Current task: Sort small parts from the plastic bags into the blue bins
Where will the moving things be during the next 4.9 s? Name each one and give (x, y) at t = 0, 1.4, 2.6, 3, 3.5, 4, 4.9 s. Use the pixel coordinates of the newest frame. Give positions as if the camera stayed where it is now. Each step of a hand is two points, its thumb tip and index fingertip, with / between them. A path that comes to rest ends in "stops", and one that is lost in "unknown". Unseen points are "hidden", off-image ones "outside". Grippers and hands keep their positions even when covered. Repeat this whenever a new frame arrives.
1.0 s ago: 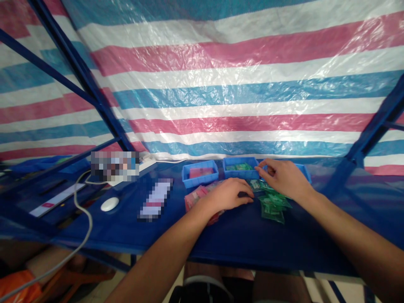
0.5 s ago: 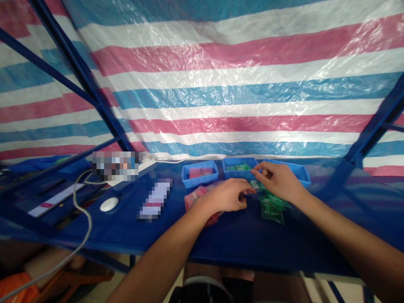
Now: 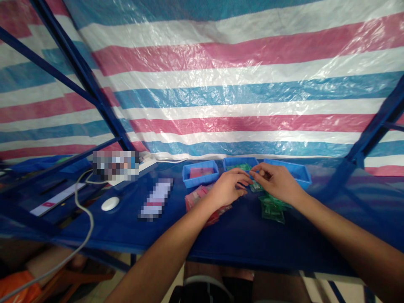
left hand: (246, 192)/(254, 185) (246, 179)/(245, 160) (244, 173)/(248, 170) (249, 178)/(247, 162) (248, 179)/(251, 171) (247, 174)/(246, 161) (244, 174)/(243, 158)
right hand: (252, 174)/(252, 175) (247, 177)/(246, 175) (250, 173)/(248, 162) (250, 173)/(250, 171) (252, 170)/(250, 169) (250, 171)/(252, 176) (252, 171)/(248, 169)

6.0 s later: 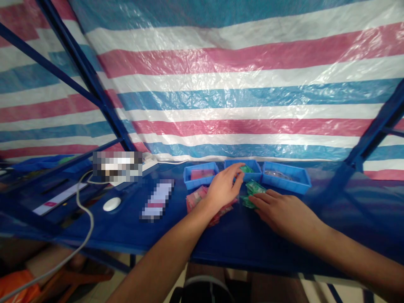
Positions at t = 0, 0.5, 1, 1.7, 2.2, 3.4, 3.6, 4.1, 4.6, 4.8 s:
small green parts bag: hidden (246, 173) (248, 174) (246, 175) (245, 174) (254, 169) (261, 163) (257, 163) (266, 160) (272, 158)
left hand: (244, 175)/(247, 165) (245, 174)/(248, 167) (248, 177)/(247, 167) (237, 181)/(248, 167) (245, 177)/(245, 169) (250, 181)/(248, 170) (255, 191)/(253, 180) (252, 195)/(253, 183) (244, 188)/(248, 180) (242, 186)/(247, 182)
right hand: (261, 207)/(251, 202) (249, 181)/(244, 181) (251, 178)/(252, 171) (252, 176)/(251, 164) (250, 178)/(251, 171) (257, 171)/(257, 167) (264, 167)/(263, 161) (262, 168)/(265, 158) (271, 162)/(278, 147) (272, 161)/(269, 155)

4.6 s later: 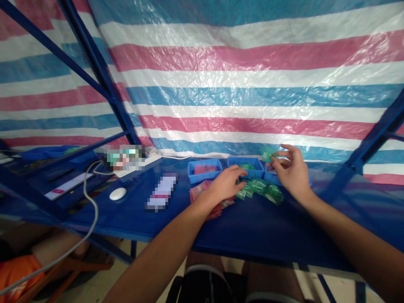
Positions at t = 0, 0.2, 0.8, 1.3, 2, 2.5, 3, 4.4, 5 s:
small green parts bag: (268, 157) (275, 156) (248, 167) (252, 168) (255, 164) (253, 167) (255, 171) (253, 167) (245, 165)
left hand: (246, 183)/(250, 176) (244, 181)/(249, 178) (245, 168)/(248, 166) (251, 171)/(248, 161) (255, 179)/(257, 166) (251, 170)/(252, 160) (252, 174)/(255, 171) (250, 172)/(248, 168) (241, 174)/(242, 164)
right hand: (273, 159)/(280, 145) (274, 158)/(272, 153) (253, 171)/(250, 163) (253, 175)/(255, 168) (258, 169)/(259, 164) (256, 171)/(257, 174) (261, 165)/(264, 176) (260, 167)/(261, 173) (257, 171)/(256, 164)

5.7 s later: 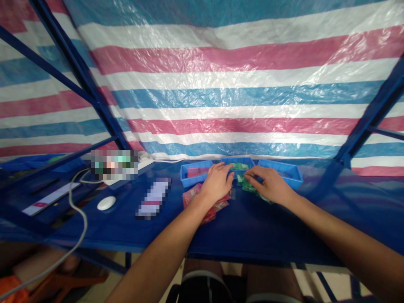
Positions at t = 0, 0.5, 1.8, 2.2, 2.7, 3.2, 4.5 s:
small green parts bag: (241, 176) (244, 168) (248, 176) (244, 170) (248, 179) (244, 170) (240, 168)
left hand: (234, 173)/(236, 167) (242, 174)/(243, 160) (251, 186)/(254, 170) (244, 173)/(244, 160) (247, 181)/(252, 176) (247, 180)/(244, 158) (237, 178)/(244, 177)
right hand: (247, 178)/(244, 179) (249, 173)/(248, 170) (250, 171)/(261, 180) (253, 166)/(254, 175) (250, 171)/(257, 179) (248, 176)/(244, 173) (246, 180)/(241, 164)

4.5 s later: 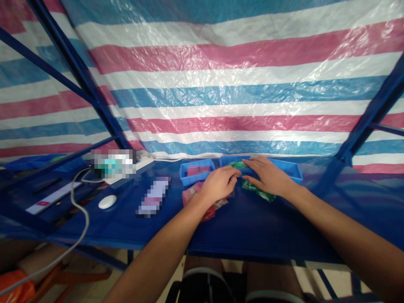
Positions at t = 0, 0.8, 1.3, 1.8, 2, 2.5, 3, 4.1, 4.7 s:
left hand: (236, 176)/(242, 176) (232, 168)/(238, 165) (234, 169)/(240, 167) (241, 180)/(246, 170) (244, 177)/(246, 167) (242, 177)/(243, 166) (247, 182)/(249, 173) (242, 181)/(245, 168) (248, 176)/(248, 172)
right hand: (245, 178)/(240, 163) (236, 191)/(232, 192) (235, 192)/(228, 192) (241, 179)/(239, 180) (243, 176)/(242, 172) (244, 173)/(242, 171) (247, 169)/(248, 166) (243, 178)/(246, 176) (244, 180)/(248, 179)

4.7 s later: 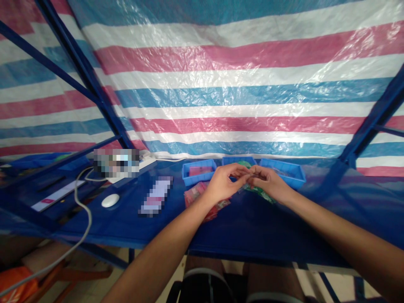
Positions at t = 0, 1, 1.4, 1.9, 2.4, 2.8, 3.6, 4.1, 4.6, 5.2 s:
stack of red plastic bags: (201, 200) (201, 200) (201, 212) (214, 211) (227, 205) stops
single red plastic bag: hidden hidden hidden hidden hidden (234, 192) (247, 170) (245, 171) (244, 164) (238, 162)
left hand: (251, 177)/(251, 173) (234, 165)/(238, 162) (222, 161)/(224, 159) (227, 167)/(230, 166) (234, 168)/(236, 166) (236, 170)/(238, 168) (242, 170)/(242, 160) (239, 166)/(233, 147) (242, 168)/(246, 160) (238, 163)/(221, 144)
right hand: (247, 180)/(251, 180) (235, 205)/(228, 192) (206, 242)/(191, 209) (217, 234)/(203, 213) (244, 222)/(228, 187) (241, 200)/(236, 196) (254, 162)/(253, 163) (252, 165)/(251, 165) (254, 161)/(253, 161) (246, 169)/(246, 169)

